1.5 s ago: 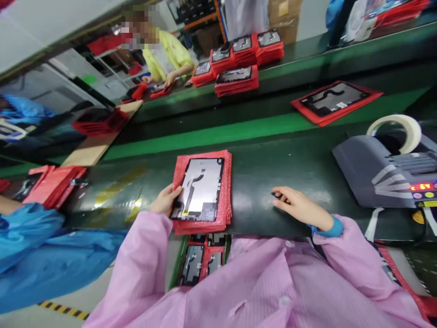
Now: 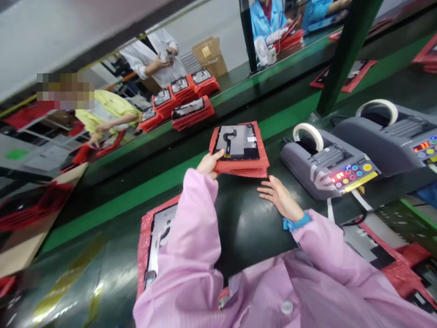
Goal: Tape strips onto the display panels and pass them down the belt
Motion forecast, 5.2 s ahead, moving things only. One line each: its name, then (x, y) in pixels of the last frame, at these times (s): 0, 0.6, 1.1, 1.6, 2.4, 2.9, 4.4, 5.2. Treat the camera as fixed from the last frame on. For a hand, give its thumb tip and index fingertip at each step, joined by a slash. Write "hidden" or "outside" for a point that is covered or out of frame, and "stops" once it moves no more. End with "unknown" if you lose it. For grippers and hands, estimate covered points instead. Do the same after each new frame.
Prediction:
display panel on red bubble wrap: (239, 146) (240, 214) (239, 207) stops
white tape strip: hidden (358, 198) (222, 227) (227, 211) (227, 212) (227, 212) (229, 210) (231, 207)
left hand: (227, 147)/(228, 149) (226, 237)/(213, 226) (233, 236)/(233, 221) (236, 236)/(236, 220) (233, 228)/(233, 217) (234, 228)/(233, 221) (229, 228)/(226, 220) (231, 227)/(224, 217)
right hand: (268, 178)/(265, 177) (373, 207)/(364, 210) (218, 223)/(232, 217) (221, 207)/(227, 205) (347, 224)/(345, 223) (434, 219)/(422, 216) (230, 211)/(231, 213) (228, 201)/(233, 185)

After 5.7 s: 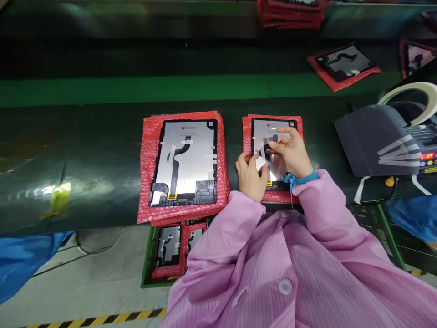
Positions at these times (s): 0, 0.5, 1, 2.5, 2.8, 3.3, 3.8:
left hand: (264, 164)/(259, 156) (260, 159)/(261, 160) (264, 159)/(264, 160) (263, 159)/(264, 163) (266, 162)/(268, 165) (265, 168)/(268, 171) (258, 165)/(261, 170)
right hand: (268, 143)/(280, 132) (274, 141)/(285, 137) (276, 139)/(286, 133) (269, 159)/(274, 128) (272, 160)/(274, 128) (273, 161)/(273, 130) (286, 147)/(296, 126)

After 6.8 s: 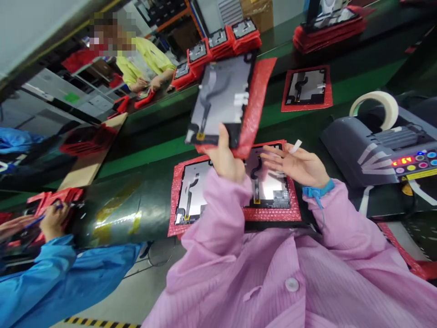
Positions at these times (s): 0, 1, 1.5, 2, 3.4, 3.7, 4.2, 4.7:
display panel on red bubble wrap: (225, 102) (263, 180) (263, 180) (263, 180) hidden hidden hidden hidden
display panel on red bubble wrap: (307, 88) (307, 88) (290, 92) (276, 86) (264, 179) stops
white tape strip: (296, 146) (308, 177) (310, 177) (315, 178) (247, 180) (248, 179) (249, 176) hidden
left hand: (220, 127)/(209, 119) (262, 136)/(259, 142) (280, 88)/(275, 88) (256, 90)/(248, 95) (255, 194)/(255, 185) (254, 194)/(256, 185) (252, 193)/(254, 189) (261, 189)/(255, 176)
right hand: (288, 148)/(289, 153) (304, 179)/(306, 181) (306, 173)/(308, 180) (311, 176)/(315, 179) (244, 177)/(246, 168) (247, 176)/(246, 172) (257, 159)/(260, 160) outside

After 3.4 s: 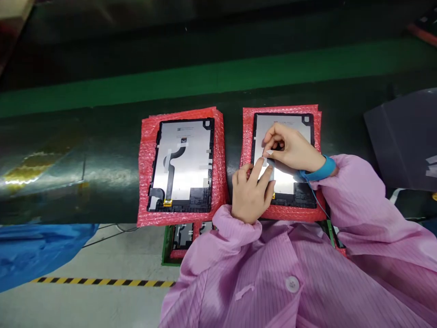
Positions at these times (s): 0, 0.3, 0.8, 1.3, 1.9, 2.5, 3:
white tape strip: hidden hidden outside outside (340, 159) (281, 140) (280, 141)
left hand: (273, 181)/(272, 168) (273, 181)/(274, 168) (270, 180)/(270, 172) (281, 175)/(272, 156) (279, 169)/(274, 149) (282, 165)/(278, 145) (281, 164)/(278, 146)
right hand: (262, 155)/(267, 143) (265, 155)/(266, 148) (300, 133)/(301, 134) outside (378, 163)/(377, 173) (285, 133)/(283, 141) (280, 134)/(283, 141)

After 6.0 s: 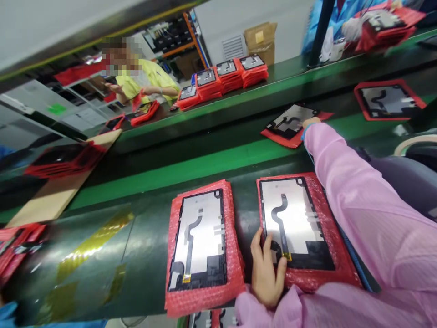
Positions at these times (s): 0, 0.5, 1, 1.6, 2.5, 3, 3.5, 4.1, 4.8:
display panel on red bubble wrap: hidden hidden (314, 232) (305, 228) (298, 225) (295, 221) stops
white tape strip: hidden hidden outside outside outside outside outside (276, 219) (274, 219)
left hand: (279, 256)/(272, 234) (274, 258)/(264, 234) (282, 231)/(281, 224) (272, 232)/(265, 222) (287, 235)/(290, 220) (283, 225)/(283, 212) (280, 224)/(277, 209) (283, 222)/(280, 212) (282, 221)/(277, 210)

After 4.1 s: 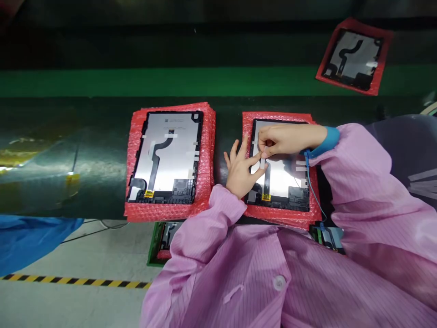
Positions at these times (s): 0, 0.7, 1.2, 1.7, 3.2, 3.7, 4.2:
white tape strip: hidden hidden hidden outside outside outside (278, 145)
left hand: (266, 166)/(267, 156) (266, 165)/(263, 154) (264, 179)/(262, 171) (269, 176)/(269, 155) (275, 163)/(270, 148) (273, 163)/(275, 147) (274, 162)/(277, 147)
right hand: (262, 158)/(267, 156) (260, 160)/(262, 156) (262, 158)/(266, 150) (329, 213)/(324, 210) outside outside (283, 140)/(282, 147)

